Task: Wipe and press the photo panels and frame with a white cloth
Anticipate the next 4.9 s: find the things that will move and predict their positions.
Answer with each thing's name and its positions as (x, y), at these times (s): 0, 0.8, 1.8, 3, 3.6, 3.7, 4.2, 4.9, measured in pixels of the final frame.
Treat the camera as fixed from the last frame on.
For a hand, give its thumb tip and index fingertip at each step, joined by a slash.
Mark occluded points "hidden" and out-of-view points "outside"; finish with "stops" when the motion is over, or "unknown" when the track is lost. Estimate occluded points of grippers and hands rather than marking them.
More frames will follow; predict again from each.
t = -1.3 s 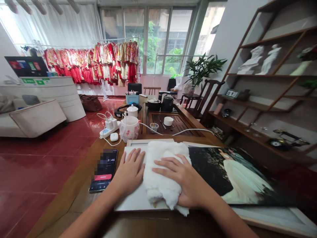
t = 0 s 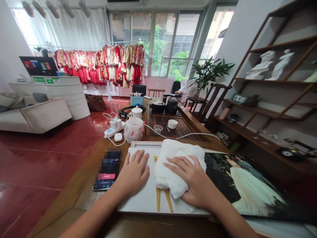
white cloth: (178, 166) (174, 176) (176, 167) (170, 176) (170, 177) (171, 176) (177, 167) (184, 160)
right hand: (180, 188)/(164, 166) (179, 198)/(160, 175) (177, 190)/(163, 168) (175, 201)/(158, 175) (175, 202)/(157, 176) (176, 198)/(159, 173) (178, 190)/(163, 168) (181, 179)/(170, 160)

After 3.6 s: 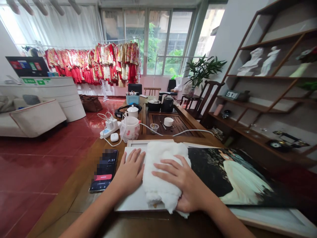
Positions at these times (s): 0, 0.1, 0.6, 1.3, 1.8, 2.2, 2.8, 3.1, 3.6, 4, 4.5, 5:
white cloth: (166, 174) (167, 172) (172, 164) (179, 157) (173, 164) (181, 157) (190, 177) (182, 162) (183, 168) (184, 173) (180, 164) (182, 169)
right hand: (171, 198)/(153, 174) (172, 194)/(155, 171) (174, 186)/(159, 165) (177, 176)/(165, 157) (175, 184)/(160, 165) (178, 174)/(167, 158) (189, 204)/(171, 179) (176, 183)/(165, 160) (178, 195)/(165, 166) (181, 200)/(165, 167) (177, 197)/(162, 165) (178, 200)/(162, 168)

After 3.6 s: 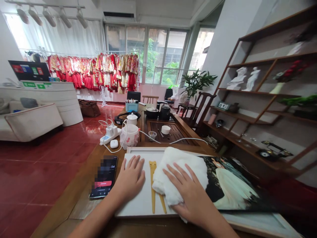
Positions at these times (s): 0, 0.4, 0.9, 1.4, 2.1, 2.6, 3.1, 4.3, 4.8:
white cloth: (179, 174) (180, 178) (176, 170) (178, 175) (180, 182) (177, 171) (176, 169) stops
right hand: (175, 200)/(163, 172) (177, 205)/(163, 173) (174, 202)/(160, 171) (175, 205)/(160, 174) (178, 215)/(161, 181) (170, 198)/(159, 170) (167, 193)/(158, 167) (166, 193)/(158, 168) (165, 189)/(158, 166)

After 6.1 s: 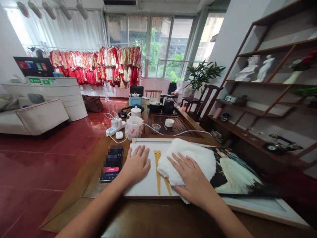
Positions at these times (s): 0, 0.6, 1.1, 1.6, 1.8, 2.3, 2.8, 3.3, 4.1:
white cloth: (187, 165) (184, 157) (184, 157) (188, 169) (184, 163) (182, 157) (184, 162) (183, 162) (182, 159)
right hand: (176, 182)/(168, 159) (165, 177)/(165, 154) (166, 177)/(166, 154) (172, 188)/(167, 163) (168, 180)/(165, 158) (167, 175)/(165, 153) (168, 179)/(165, 157) (167, 180)/(165, 157) (166, 178)/(164, 155)

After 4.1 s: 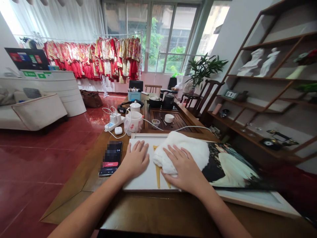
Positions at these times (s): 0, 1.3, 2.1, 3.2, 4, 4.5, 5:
white cloth: (181, 154) (183, 160) (183, 162) (181, 158) (185, 164) (181, 154) (183, 161)
right hand: (165, 172)/(163, 150) (169, 177)/(164, 155) (170, 180)/(164, 157) (169, 174)/(163, 152) (172, 180)/(165, 156) (168, 173)/(164, 151) (169, 175)/(164, 153)

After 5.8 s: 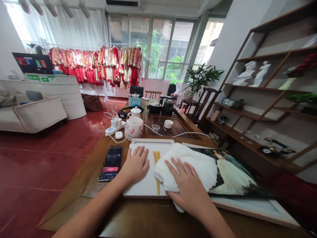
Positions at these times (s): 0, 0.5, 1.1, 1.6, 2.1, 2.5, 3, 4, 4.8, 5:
white cloth: (186, 171) (182, 163) (180, 159) (185, 170) (180, 156) (184, 166) (181, 159) (181, 160) (184, 167) (181, 160)
right hand: (171, 186)/(165, 162) (167, 179)/(165, 156) (165, 174)/(163, 154) (171, 186)/(166, 162) (165, 172)/(163, 153) (170, 182)/(165, 159) (166, 175)/(163, 155) (166, 176)/(163, 155) (169, 181)/(165, 159) (166, 175)/(164, 155)

